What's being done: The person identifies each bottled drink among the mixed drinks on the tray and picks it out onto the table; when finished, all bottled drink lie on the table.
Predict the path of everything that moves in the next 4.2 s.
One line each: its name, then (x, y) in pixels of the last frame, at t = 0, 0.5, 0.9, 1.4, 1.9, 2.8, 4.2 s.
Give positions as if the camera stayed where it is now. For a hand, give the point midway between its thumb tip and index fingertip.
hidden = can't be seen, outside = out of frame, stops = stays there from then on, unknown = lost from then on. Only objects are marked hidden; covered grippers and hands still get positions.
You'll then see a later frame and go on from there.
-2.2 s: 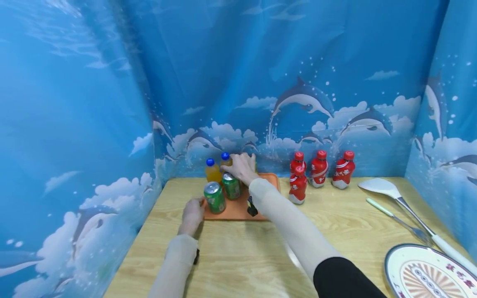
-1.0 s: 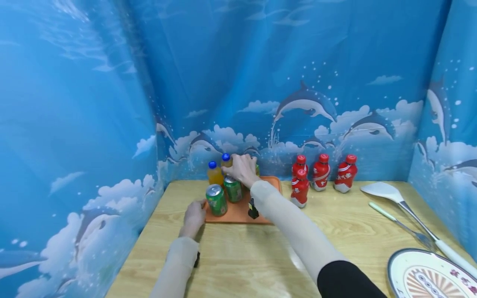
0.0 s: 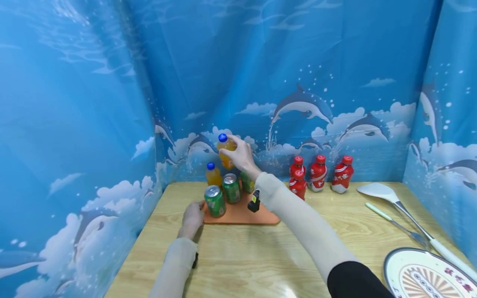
orange drink bottle with blue cap: (227, 153) (228, 153) (229, 159) (231, 163) (237, 162) (270, 162) (323, 185)
right hand: (222, 142) (224, 141) (226, 145) (230, 148) (235, 149) (271, 145) (323, 175)

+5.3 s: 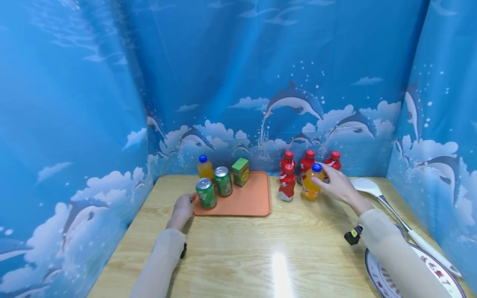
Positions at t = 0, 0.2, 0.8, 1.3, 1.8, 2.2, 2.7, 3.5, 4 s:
orange drink bottle with blue cap: (206, 170) (206, 170) (206, 170) (206, 170) (206, 170) (205, 170) (204, 169) (203, 159) (205, 155)
right hand: (314, 169) (307, 161) (237, 165) (212, 162) (205, 164) (203, 165) (200, 165) (197, 149) (201, 145)

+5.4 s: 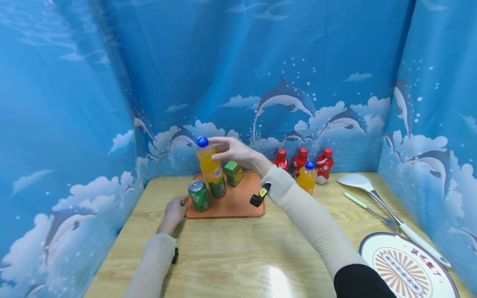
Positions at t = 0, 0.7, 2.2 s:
orange drink bottle with blue cap: (210, 161) (254, 163) (331, 184)
right hand: (207, 150) (254, 151) (333, 171)

